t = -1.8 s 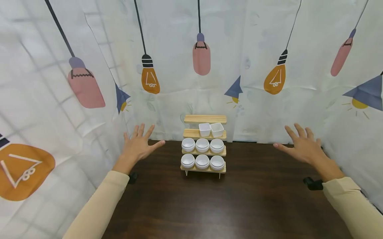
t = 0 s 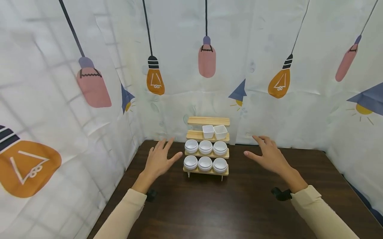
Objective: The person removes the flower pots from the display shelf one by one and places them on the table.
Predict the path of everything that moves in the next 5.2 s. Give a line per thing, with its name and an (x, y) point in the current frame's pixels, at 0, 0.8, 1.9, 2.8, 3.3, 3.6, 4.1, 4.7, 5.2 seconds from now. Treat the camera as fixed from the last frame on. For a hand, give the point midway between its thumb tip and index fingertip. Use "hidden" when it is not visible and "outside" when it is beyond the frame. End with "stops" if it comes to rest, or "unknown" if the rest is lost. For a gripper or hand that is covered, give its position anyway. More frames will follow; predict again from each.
small white square flower pot: (220, 131) (220, 131) (221, 131) (220, 131) (221, 131) (221, 131) (223, 132) (231, 134) (237, 136)
left hand: (171, 145) (173, 138) (179, 135) stops
right hand: (245, 144) (225, 134) (217, 130) (214, 129) (214, 128) (215, 129) (217, 130) (225, 131) (231, 134)

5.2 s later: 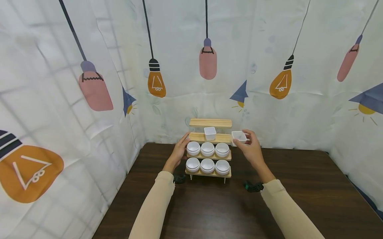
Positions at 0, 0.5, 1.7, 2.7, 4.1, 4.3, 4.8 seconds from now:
small white square flower pot: (239, 137) (245, 141) (253, 152) (253, 155) (251, 152) stops
right hand: (233, 135) (240, 139) (249, 150) (250, 153) (248, 151) stops

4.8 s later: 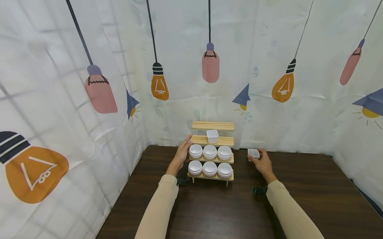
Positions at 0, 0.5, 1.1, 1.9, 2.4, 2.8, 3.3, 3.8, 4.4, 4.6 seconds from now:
right hand: (250, 153) (250, 153) (249, 153) (250, 154) (252, 160) (252, 164) (242, 153) (227, 141) (219, 135) (216, 133)

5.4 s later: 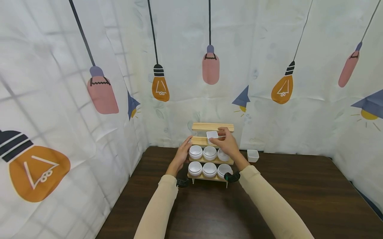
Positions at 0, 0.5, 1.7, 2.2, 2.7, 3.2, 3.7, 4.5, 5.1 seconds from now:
small white square flower pot: (212, 137) (212, 137) (212, 136) (212, 137) (212, 136) (215, 135) (217, 134) (227, 138) (234, 145)
right hand: (208, 134) (207, 135) (205, 136) (206, 135) (206, 135) (208, 134) (211, 133) (220, 137) (229, 144)

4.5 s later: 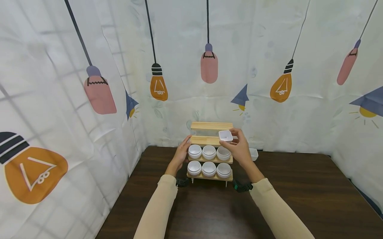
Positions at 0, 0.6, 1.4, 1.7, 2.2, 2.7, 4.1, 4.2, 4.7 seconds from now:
small white square flower pot: (226, 137) (233, 144) (243, 152) (245, 155) (248, 155) (252, 156) (264, 158) stops
right hand: (219, 136) (228, 143) (237, 152) (240, 155) (244, 155) (247, 156) (261, 158) stops

